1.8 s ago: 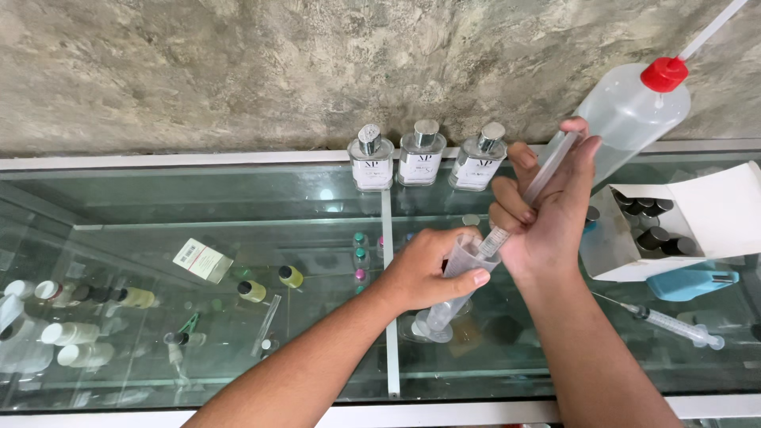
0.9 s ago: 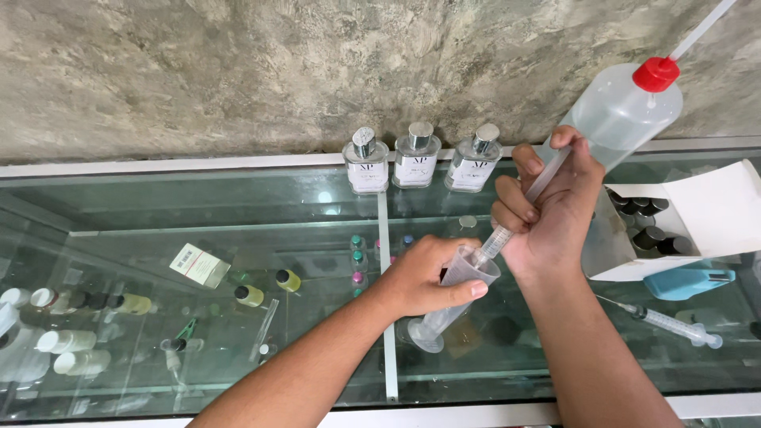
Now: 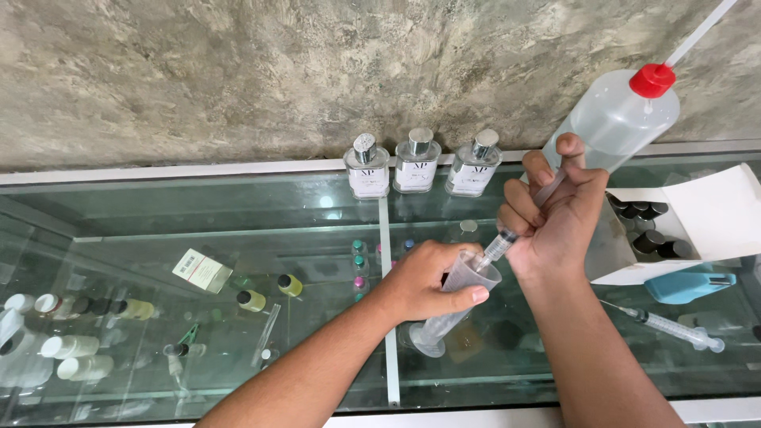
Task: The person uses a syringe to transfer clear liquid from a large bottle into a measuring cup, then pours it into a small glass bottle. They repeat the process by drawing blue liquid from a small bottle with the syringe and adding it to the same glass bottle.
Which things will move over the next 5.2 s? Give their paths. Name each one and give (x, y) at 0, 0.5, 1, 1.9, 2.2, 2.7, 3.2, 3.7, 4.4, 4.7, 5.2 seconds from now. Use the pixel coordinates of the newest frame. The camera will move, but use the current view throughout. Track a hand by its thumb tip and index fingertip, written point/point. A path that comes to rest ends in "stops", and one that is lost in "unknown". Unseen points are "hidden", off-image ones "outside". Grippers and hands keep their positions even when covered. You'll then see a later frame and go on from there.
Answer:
clear plastic syringe: (522, 218) (520, 221) (484, 218) (475, 216) (474, 216) (474, 213) (475, 213) (479, 211) (482, 207) stops
clear plastic measuring cylinder: (453, 301) (453, 301) (449, 295) (447, 292) (446, 292) (447, 290) stops
left hand: (482, 294)/(481, 276) (485, 291)/(477, 277) (475, 274)/(467, 265) (474, 275)/(451, 268) (473, 273)/(451, 266) stops
right hand: (569, 162)/(566, 155) (544, 178)/(561, 165) (500, 200)/(503, 158) (483, 180)/(467, 177) (483, 182)/(469, 178) (484, 181)/(468, 175) (486, 181)/(470, 175) (488, 178)/(478, 176) (494, 169)/(482, 168) stops

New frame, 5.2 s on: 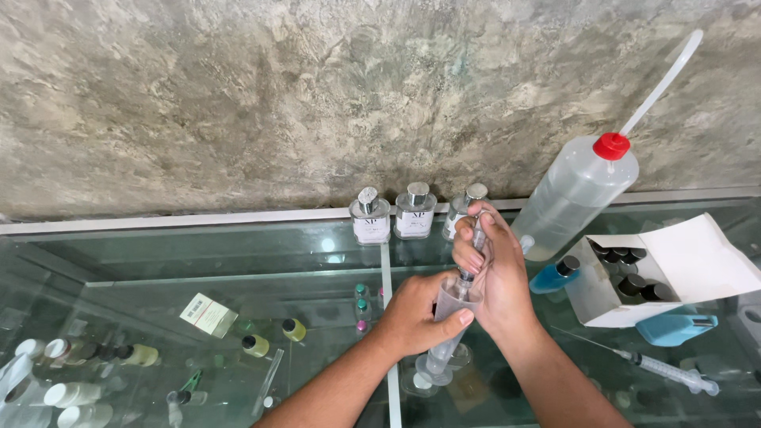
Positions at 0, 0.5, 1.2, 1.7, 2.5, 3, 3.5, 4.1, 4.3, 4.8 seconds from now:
clear plastic syringe: (474, 248) (477, 247) (477, 249) (477, 250) (478, 247) (476, 247) (478, 250) (481, 244) (482, 251) (492, 254)
right hand: (484, 218)/(473, 216) (487, 217)/(476, 214) (494, 213)/(474, 205) (508, 209)/(461, 197) (496, 205)/(471, 208) (493, 209)/(469, 208) (505, 209)/(481, 213) (504, 205)/(481, 207) (510, 209)/(490, 209) (522, 202)/(500, 203)

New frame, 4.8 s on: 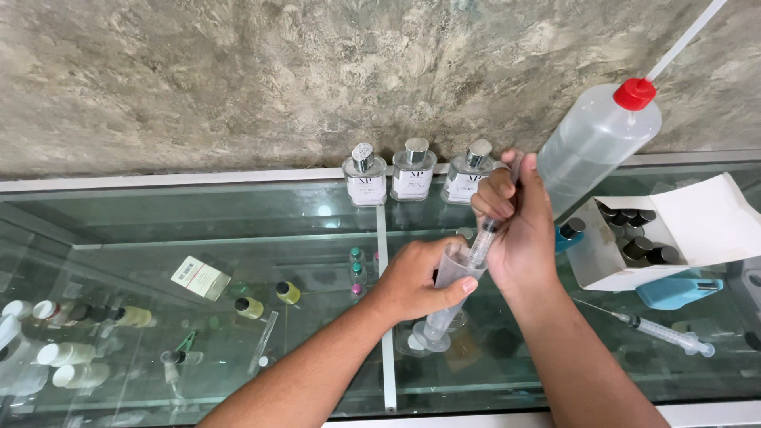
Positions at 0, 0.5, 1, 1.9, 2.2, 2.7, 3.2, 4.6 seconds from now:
clear plastic syringe: (495, 214) (500, 207) (514, 206) (490, 210) (496, 205) (514, 209) (517, 212) (516, 218)
right hand: (531, 158)/(506, 159) (536, 156)/(515, 156) (568, 154)/(540, 151) (525, 155)/(500, 134) (526, 157)/(528, 118) (569, 155)/(551, 132) (586, 152)/(554, 150) (563, 160)/(548, 158)

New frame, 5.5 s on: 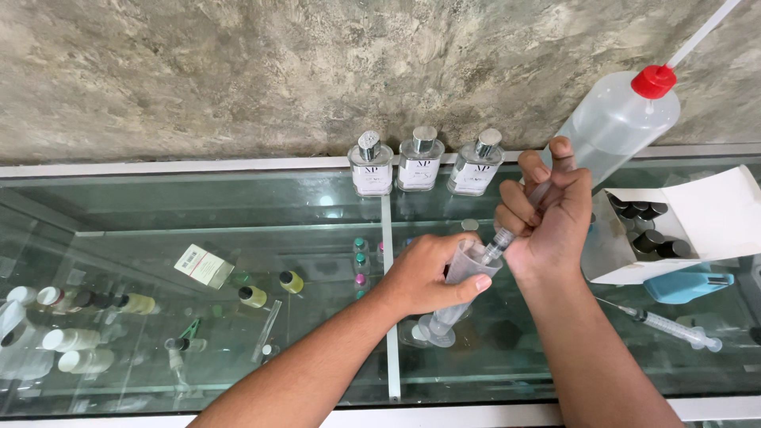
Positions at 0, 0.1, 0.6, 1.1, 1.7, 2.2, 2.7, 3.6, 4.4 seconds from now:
clear plastic syringe: (523, 214) (522, 213) (506, 214) (489, 202) (494, 198) (498, 198) (502, 197) (504, 203) (508, 200)
right hand: (552, 173)/(561, 156) (548, 174)/(560, 157) (547, 186)/(541, 150) (507, 162)/(483, 145) (515, 157)/(497, 149) (523, 155)/(505, 148) (530, 153)/(515, 145) (548, 152)/(508, 158) (553, 148)/(512, 154)

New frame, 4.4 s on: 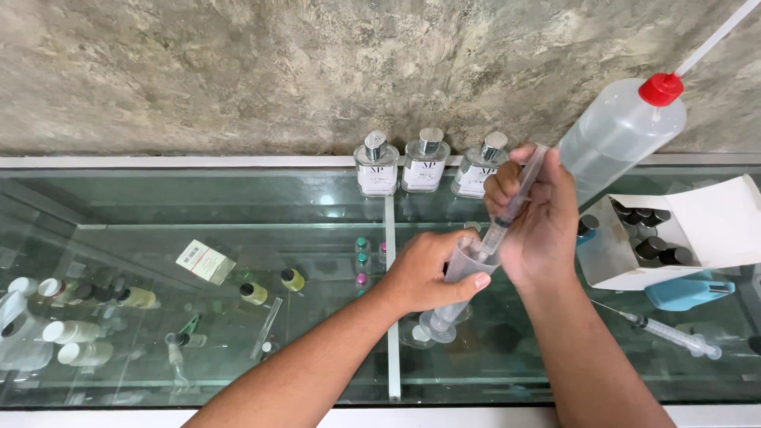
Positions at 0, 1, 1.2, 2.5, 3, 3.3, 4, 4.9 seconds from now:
clear plastic syringe: (514, 203) (515, 203) (522, 203) (523, 205) (533, 208) (517, 203) (541, 204) (537, 212)
right hand: (560, 152)/(519, 158) (563, 153)/(524, 158) (576, 158)/(535, 154) (571, 154)/(539, 159) (587, 148)/(555, 156) (565, 150)/(525, 132) (610, 148)/(575, 125) (611, 156)/(587, 153)

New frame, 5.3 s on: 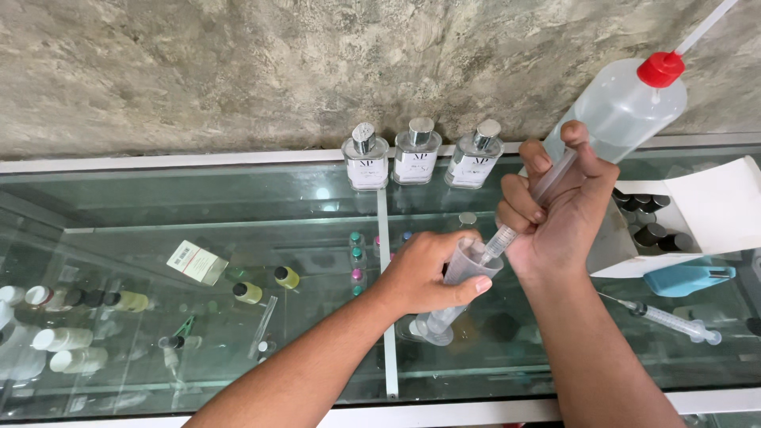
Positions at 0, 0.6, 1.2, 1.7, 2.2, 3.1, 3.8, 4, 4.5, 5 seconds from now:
clear plastic syringe: (528, 206) (521, 215) (498, 207) (483, 193) (499, 192) (501, 194) (507, 192) (507, 190) (506, 195) (516, 192)
left hand: (486, 280)/(477, 257) (485, 280)/(478, 258) (480, 263)/(469, 252) (478, 266)/(464, 255) stops
right hand: (590, 141)/(570, 142) (558, 165)/(566, 151) (535, 174)/(529, 138) (501, 153)/(478, 140) (538, 147)/(518, 136) (538, 148)/(513, 139) (543, 139)/(514, 143) (548, 137)/(511, 133) (542, 145)/(526, 147) (555, 139)/(527, 131)

